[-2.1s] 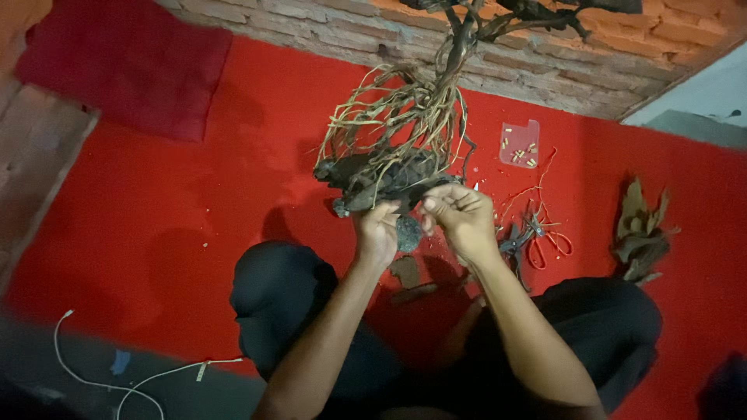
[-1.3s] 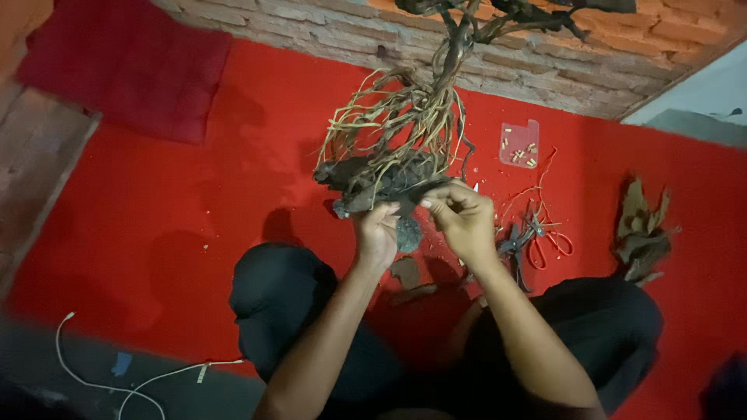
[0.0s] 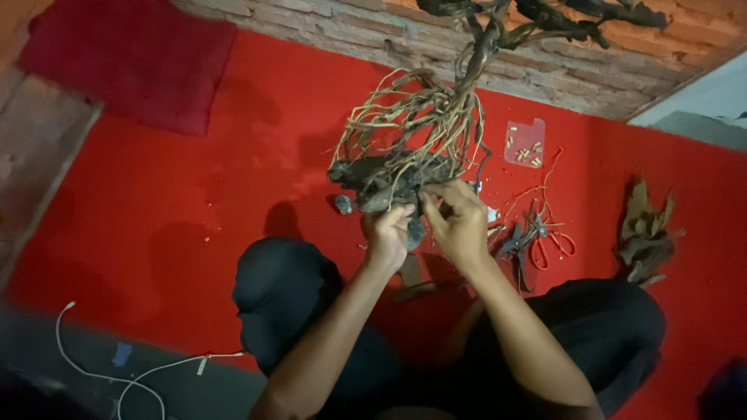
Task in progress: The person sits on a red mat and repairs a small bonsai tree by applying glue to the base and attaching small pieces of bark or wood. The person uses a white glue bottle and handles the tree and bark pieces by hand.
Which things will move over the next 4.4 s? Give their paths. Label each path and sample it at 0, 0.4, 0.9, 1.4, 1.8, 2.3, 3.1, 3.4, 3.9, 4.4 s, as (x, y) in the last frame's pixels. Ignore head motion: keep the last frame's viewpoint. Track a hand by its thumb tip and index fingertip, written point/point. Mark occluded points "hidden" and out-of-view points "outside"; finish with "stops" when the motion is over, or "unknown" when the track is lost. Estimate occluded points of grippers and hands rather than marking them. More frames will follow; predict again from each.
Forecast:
left hand: (417, 207)/(393, 189) (419, 208)/(400, 193) (415, 209)/(402, 197) (408, 207)/(392, 195) (411, 210)/(391, 191) (409, 208)/(391, 188) (413, 209)/(390, 190) (412, 211)/(392, 195) (411, 212)/(391, 199) (414, 217)/(402, 216)
right hand: (423, 200)/(422, 197) (424, 201)/(423, 197) (431, 200)/(429, 197) (449, 201)/(452, 199) (444, 199)/(450, 189) (442, 196)/(443, 183) (440, 196)/(444, 191) (430, 199)/(438, 193) (424, 200)/(427, 192) (427, 208)/(427, 201)

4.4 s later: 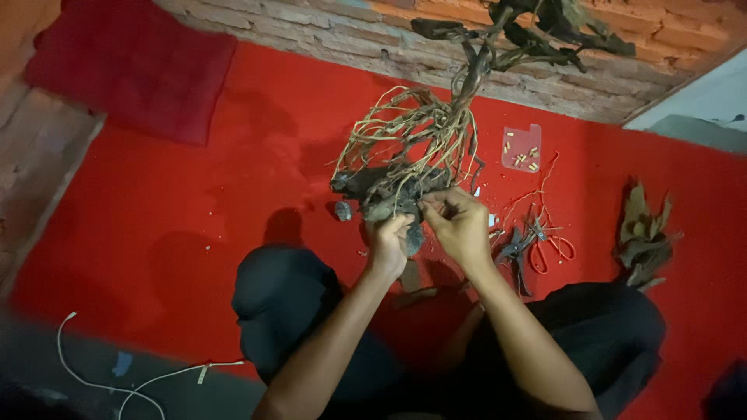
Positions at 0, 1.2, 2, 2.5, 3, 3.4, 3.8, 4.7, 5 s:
left hand: (411, 223)/(399, 222) (413, 221)/(401, 212) (413, 220)/(394, 212) (410, 221)/(393, 212) (411, 221)/(394, 210) (412, 222)/(400, 218) (411, 220)/(396, 210) (414, 213)/(394, 198) (409, 209)/(391, 197)
right hand: (423, 214)/(423, 207) (427, 210)/(425, 200) (428, 207)/(430, 206) (431, 205)/(431, 201) (430, 204)/(430, 201) (433, 206)/(429, 204) (427, 208)/(427, 200) (429, 206)/(428, 198) (429, 204)/(443, 197)

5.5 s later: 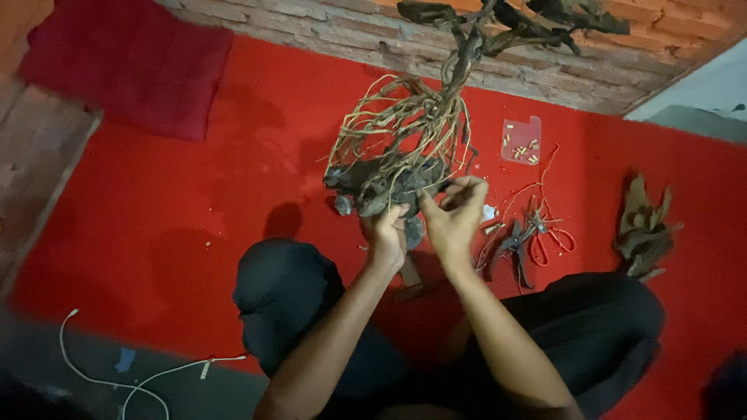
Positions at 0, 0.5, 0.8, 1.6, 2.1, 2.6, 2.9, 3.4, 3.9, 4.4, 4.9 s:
bonsai tree with exposed roots and dark base: (413, 128) (413, 127) (417, 126) (413, 126) (409, 124) (411, 122) (411, 123) (411, 124) (404, 121) (396, 123) (394, 130)
left hand: (413, 198)/(389, 185) (406, 198)/(384, 184) (406, 202)/(388, 189) (406, 188)/(391, 177) (400, 177)/(394, 191) (403, 188)/(384, 182) (404, 190)/(376, 178) (404, 193)/(376, 181) (395, 186)/(373, 180) (383, 188)/(372, 185) (381, 199)/(360, 185)
right hand: (425, 197)/(458, 186) (422, 198)/(442, 188) (420, 200)/(434, 193) (418, 200)/(431, 198) (418, 199)/(426, 195) (414, 198)/(428, 192) (415, 197)/(428, 201) (415, 197)/(430, 204) (406, 201)/(423, 187) (530, 161)/(527, 167) (488, 222)/(513, 214)

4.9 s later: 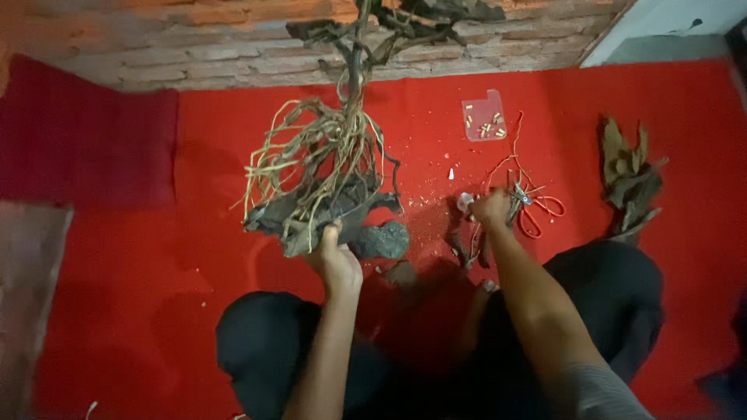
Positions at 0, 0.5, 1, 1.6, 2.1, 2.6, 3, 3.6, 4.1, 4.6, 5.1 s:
bonsai tree with exposed roots and dark base: (330, 155) (342, 153) (346, 153) (341, 149) stops
white glue bottle: (466, 203) (467, 198) (483, 177) (494, 135) (409, 221) (394, 225) stops
left hand: (337, 226)/(312, 217) (345, 227)/(327, 221) (351, 220)/(343, 221) (343, 210)/(333, 208) (346, 216)/(330, 209) (342, 214)/(340, 216) (347, 220)/(346, 222) (346, 219)/(330, 213) (345, 217)/(330, 212) (346, 219)/(328, 210) (342, 212)/(327, 206)
right hand: (464, 210)/(487, 195) (459, 193)/(475, 192) (476, 180)/(480, 182) (476, 154)/(501, 134) (400, 246)/(401, 223) (386, 245)/(386, 228) (382, 245)/(384, 228) stops

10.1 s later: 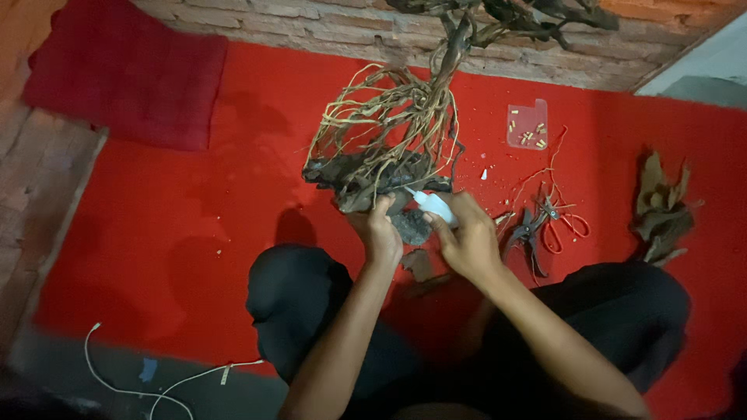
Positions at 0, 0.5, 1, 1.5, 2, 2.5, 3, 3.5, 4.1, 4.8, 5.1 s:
white glue bottle: (435, 207) (439, 204) (431, 221) (426, 220) (425, 219) (423, 220) (419, 221) (419, 221) (424, 221) (444, 212) (443, 205)
left hand: (390, 189)/(367, 174) (398, 191)/(374, 174) (399, 194)/(383, 180) (399, 192)/(388, 184) (399, 196)/(385, 186) (402, 194)/(381, 177) (404, 191)/(382, 174) (401, 196)/(380, 180) (403, 197)/(377, 179) (402, 201)/(380, 182) (396, 202)/(377, 182)
right hand: (427, 220)/(433, 203) (433, 221)/(441, 200) (426, 233)/(417, 199) (426, 231)/(415, 195) (426, 229)/(416, 198) (424, 230)/(414, 200) (422, 232)/(409, 201) (424, 233)/(410, 203) (425, 234)/(414, 201) (439, 232)/(450, 210) (439, 223)/(442, 199)

